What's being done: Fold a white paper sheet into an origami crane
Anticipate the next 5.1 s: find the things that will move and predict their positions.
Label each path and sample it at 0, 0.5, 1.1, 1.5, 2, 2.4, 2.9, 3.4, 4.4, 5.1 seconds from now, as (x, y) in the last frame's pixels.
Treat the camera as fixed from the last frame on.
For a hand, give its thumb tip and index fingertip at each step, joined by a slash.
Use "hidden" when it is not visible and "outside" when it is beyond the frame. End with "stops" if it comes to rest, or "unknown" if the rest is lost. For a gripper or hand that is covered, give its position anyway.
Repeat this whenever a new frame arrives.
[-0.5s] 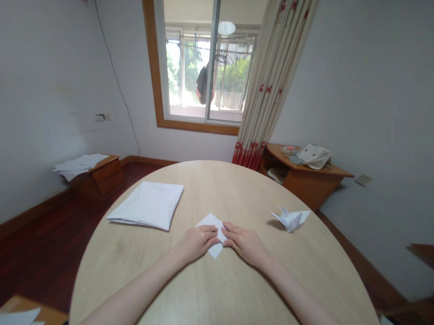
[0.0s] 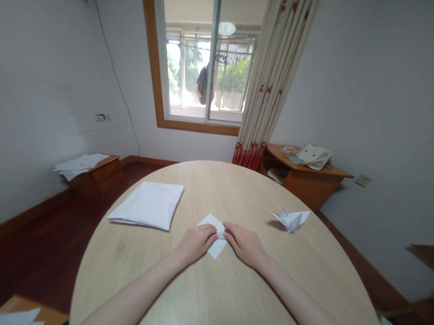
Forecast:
white origami paper being folded: (217, 235) (217, 235) (217, 236) (217, 236) (217, 236) (217, 233) (216, 230) (218, 229) (220, 226) (223, 230)
right hand: (226, 233)/(221, 228) (225, 231)/(226, 236) (226, 232)/(225, 234) (228, 233)/(225, 234) (231, 234)/(222, 232) (232, 236)/(217, 226) (228, 235)/(217, 228) (228, 234)/(218, 232) (229, 237)/(221, 241) (223, 244)/(217, 241)

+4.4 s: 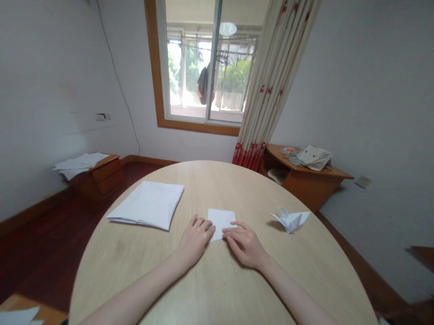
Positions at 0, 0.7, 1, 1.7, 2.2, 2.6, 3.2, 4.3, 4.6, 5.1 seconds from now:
white origami paper being folded: (220, 226) (223, 230) (223, 231) (222, 235) stops
right hand: (229, 237)/(221, 241) (223, 245)/(217, 241) (223, 242)/(217, 241) (225, 236)/(221, 239) (224, 235)/(224, 239) (223, 233)/(223, 237) (224, 235)/(225, 235) (232, 236)/(229, 234) (230, 238)/(216, 230) (226, 242)/(212, 235)

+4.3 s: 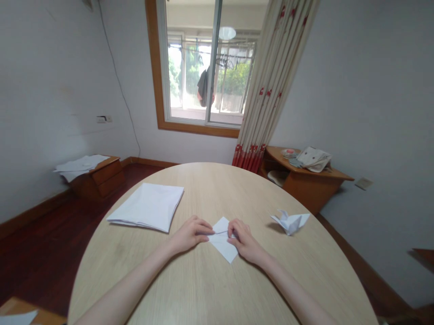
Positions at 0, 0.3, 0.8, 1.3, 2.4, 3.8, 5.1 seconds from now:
left hand: (210, 239)/(216, 234) (210, 239)/(216, 234) (211, 243)/(215, 234) (210, 239)/(211, 236) (209, 236)/(211, 237) (215, 231)/(215, 232) (210, 229)/(212, 228)
right hand: (232, 238)/(229, 237) (229, 240)/(215, 233) (226, 245)/(212, 237) (225, 244)/(212, 239) (226, 244)/(216, 238) (231, 237)/(219, 231) (225, 235)/(222, 228)

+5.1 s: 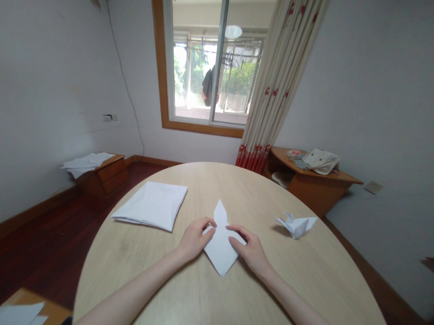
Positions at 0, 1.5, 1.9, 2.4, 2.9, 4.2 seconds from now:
left hand: (214, 229)/(216, 228) (215, 237)/(220, 234) (209, 240)/(215, 233) (218, 270)/(219, 232) (219, 265)/(219, 232) (225, 260)/(220, 216)
right hand: (230, 237)/(226, 229) (227, 243)/(215, 232) (224, 246)/(215, 233) (223, 278)/(216, 231) (222, 276)/(216, 231) (239, 240)/(232, 233)

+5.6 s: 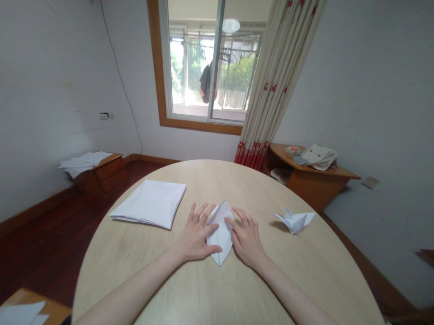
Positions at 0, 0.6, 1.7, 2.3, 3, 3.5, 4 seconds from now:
left hand: (222, 251)/(220, 228) (214, 242)/(221, 228) (221, 243)/(217, 231) (216, 239)/(216, 229) (210, 230)/(216, 231) (204, 228)/(215, 227) (202, 231)/(221, 222)
right hand: (234, 229)/(225, 220) (238, 233)/(228, 228) (231, 237)/(229, 239) (228, 238)/(225, 234) (228, 237)/(225, 237) (229, 240)/(223, 239) (230, 238)/(222, 239)

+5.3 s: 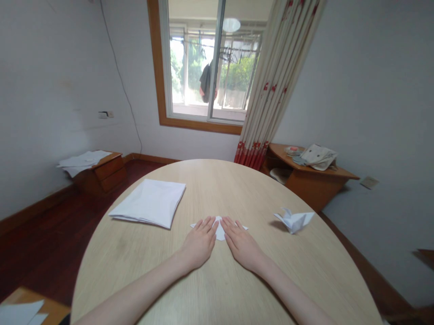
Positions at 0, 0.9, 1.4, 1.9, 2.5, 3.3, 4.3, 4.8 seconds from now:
left hand: (214, 235)/(220, 223) (214, 236)/(217, 222) (216, 238)/(220, 230) (218, 235)/(221, 232) stops
right hand: (227, 236)/(217, 222) (225, 235)/(222, 219) (225, 237)/(219, 220) (226, 235)/(221, 235) (227, 233)/(223, 237) (227, 233)/(223, 234) (229, 233)/(218, 226) (228, 235)/(219, 228)

